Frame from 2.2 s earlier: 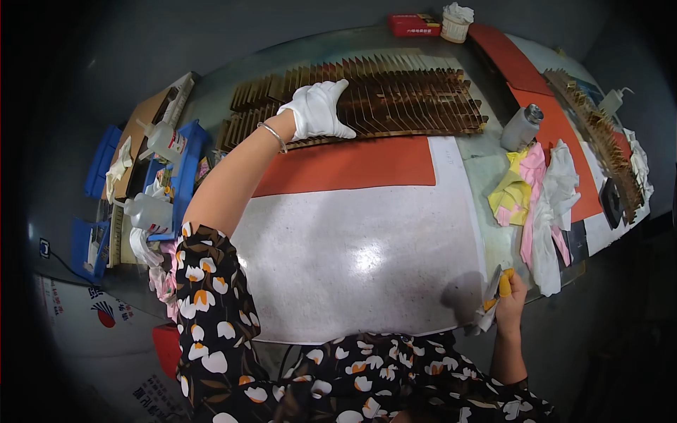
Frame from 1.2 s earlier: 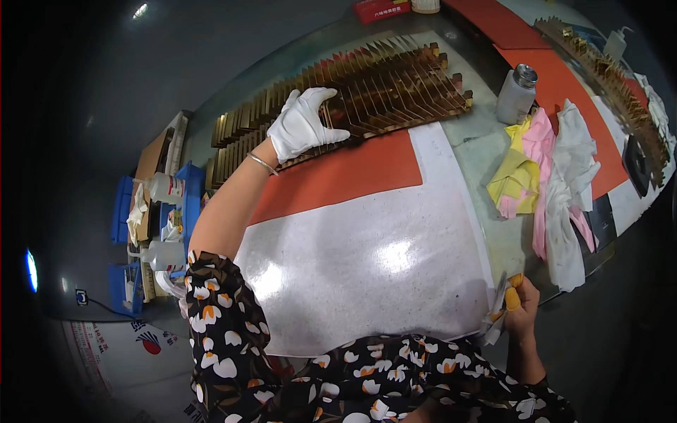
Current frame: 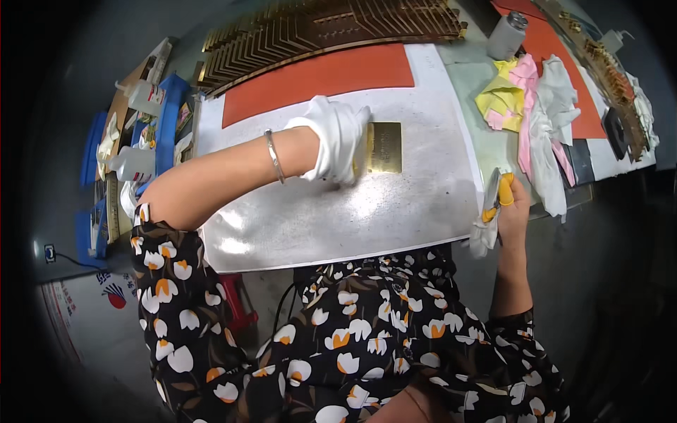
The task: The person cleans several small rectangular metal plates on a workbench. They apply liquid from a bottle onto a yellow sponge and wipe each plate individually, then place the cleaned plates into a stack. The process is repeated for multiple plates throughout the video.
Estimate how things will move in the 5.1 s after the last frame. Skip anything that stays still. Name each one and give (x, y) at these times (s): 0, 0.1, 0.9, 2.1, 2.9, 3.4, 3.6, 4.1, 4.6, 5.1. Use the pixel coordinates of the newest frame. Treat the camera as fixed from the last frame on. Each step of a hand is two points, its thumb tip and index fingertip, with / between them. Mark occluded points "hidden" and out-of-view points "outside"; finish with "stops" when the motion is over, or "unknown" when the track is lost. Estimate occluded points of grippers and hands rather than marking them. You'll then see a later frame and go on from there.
gold metal plate: hidden hidden hidden (307, 55) (308, 62) (293, 58) (301, 70) (299, 81) (303, 83) (406, 140)
left hand: (346, 167)/(352, 121) (334, 167)/(346, 116) (255, 219)/(247, 156) (315, 94)/(287, 25) (317, 106)/(281, 35) (269, 74)/(295, 53) (299, 87)/(334, 88) (354, 124)/(334, 102) (351, 122)/(329, 101) (408, 178)/(398, 107)
right hand: (497, 181)/(490, 181) (499, 182)/(493, 176) (500, 187)/(494, 186) (502, 193)/(494, 188) (503, 189)/(494, 187) (502, 187)/(494, 187) (502, 186)/(495, 185) (503, 188)/(498, 186) (507, 187)/(498, 186) (498, 185)/(493, 188)

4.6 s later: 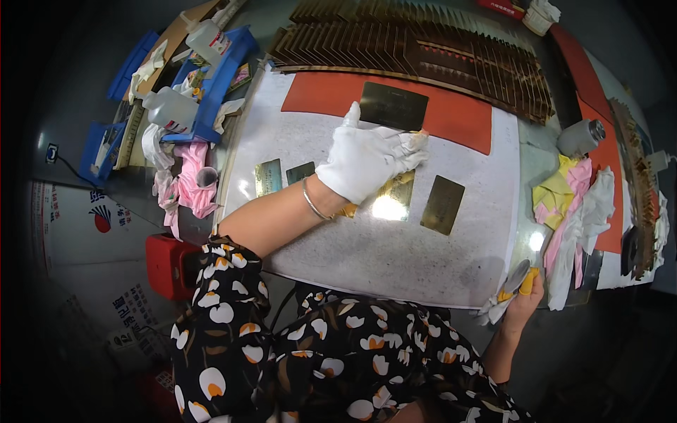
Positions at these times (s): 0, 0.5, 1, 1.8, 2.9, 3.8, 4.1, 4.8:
white cloth wiping pad: (513, 282) (507, 282) (507, 287) (486, 235) (513, 276) (474, 222) (466, 244) (543, 280)
gold metal plate: (394, 107) (472, 212) (467, 238) (473, 230) (473, 232) (474, 238) (474, 238) (480, 230)
left hand: (431, 173)/(408, 134) (460, 248)/(476, 176) (439, 266)/(459, 198) (449, 253)/(473, 196) (457, 253)/(489, 205) (456, 247)/(478, 193) (450, 253)/(481, 195) (466, 248)/(495, 206)
right hand: (526, 274)/(519, 269) (521, 271)/(515, 270) (520, 273)/(514, 274) (486, 233)/(497, 236) (517, 263)/(513, 268) (479, 218)/(483, 217) (461, 245)/(476, 247) (554, 262)/(559, 271)

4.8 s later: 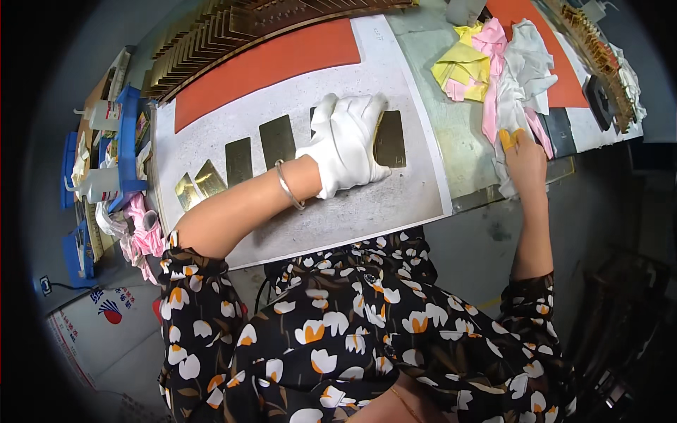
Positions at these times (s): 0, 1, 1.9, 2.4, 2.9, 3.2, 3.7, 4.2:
white cloth wiping pad: (504, 164) (504, 170) (512, 168) (377, 164) (191, 244) (120, 208) (89, 151) (86, 155)
left hand: (382, 164)/(386, 107) (292, 21)/outside (228, 198)/(196, 146) (210, 198)/(192, 165) (202, 253)/(191, 224) (132, 226)/(107, 221) (117, 174)/(100, 175) (116, 175)/(103, 175)
right hand: (505, 138)/(519, 147) (506, 140)/(518, 150) (517, 140)/(523, 147) (366, 137)/(363, 145) (180, 243)/(179, 228) (109, 198)/(111, 202) (81, 143)/(80, 149) (80, 142)/(76, 150)

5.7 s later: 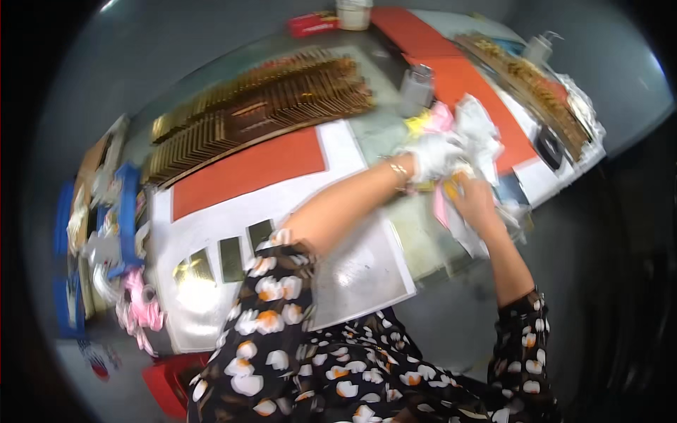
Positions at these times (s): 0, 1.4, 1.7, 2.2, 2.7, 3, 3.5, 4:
white cloth wiping pad: (460, 178) (314, 218) (316, 206) (370, 231) (373, 234) (373, 234) (376, 233) (377, 230)
left hand: (440, 172)/(459, 160) (298, 261)/(277, 215) (294, 244)/(281, 202) (294, 212)/(314, 193) (256, 220)/(275, 205) (263, 221)/(275, 208) (230, 227)/(246, 215) (210, 232)/(225, 218)
right hand: (445, 186)/(455, 177) (309, 214)/(320, 206) (313, 201)/(326, 195) (359, 221)/(370, 221) (362, 221)/(368, 225) (363, 222)/(369, 224) (365, 219)/(371, 221) (366, 217)/(373, 220)

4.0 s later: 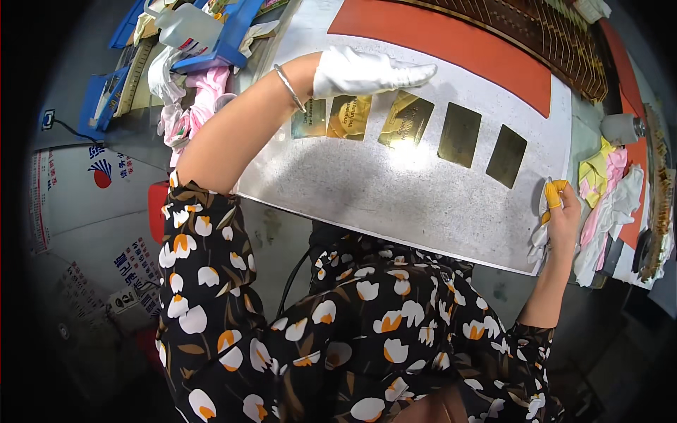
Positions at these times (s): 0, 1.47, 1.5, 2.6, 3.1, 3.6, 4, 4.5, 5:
white cloth wiping pad: (546, 203) (452, 201) (450, 202) (386, 159) (521, 169) (499, 135) (496, 144) (491, 163) (484, 186)
gold metal plate: (309, 118) (309, 118) (309, 118) (312, 112) (306, 103) stops
left hand: (423, 76)/(428, 73) (314, 75)/(333, 64) (317, 72)/(337, 62) (309, 138)/(313, 79) (416, 151)/(428, 82) (477, 170)/(492, 110) (479, 170)/(499, 115) unknown
right hand: (548, 185)/(547, 191) (445, 197)/(454, 190) (444, 199)/(453, 192) (385, 158)/(396, 151) (520, 160)/(527, 160) (504, 131)/(512, 134) (499, 143)/(510, 149) (490, 156)/(505, 166) (482, 182)/(496, 191)

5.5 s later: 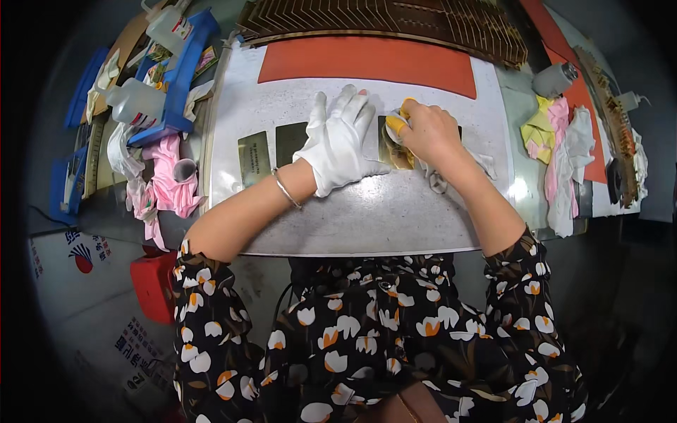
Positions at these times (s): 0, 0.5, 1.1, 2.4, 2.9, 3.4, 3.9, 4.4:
white cloth wiping pad: (395, 127) (387, 130) (392, 165) (345, 145) (345, 180) (296, 125) (296, 141) (300, 175)
left hand: (380, 169)/(368, 107) (381, 165)/(375, 106) (378, 178)/(379, 108) (335, 171)/(339, 109) (322, 179)/(333, 104) (293, 177)/(275, 114) (295, 174)/(281, 111) (290, 186)/(285, 115)
right hand: (397, 124)/(409, 120) (389, 129)/(403, 128) (387, 165)/(405, 164) (345, 144)/(361, 140) (346, 183)/(361, 179) (297, 124)/(311, 116) (303, 139)/(310, 135) (297, 174)/(314, 167)

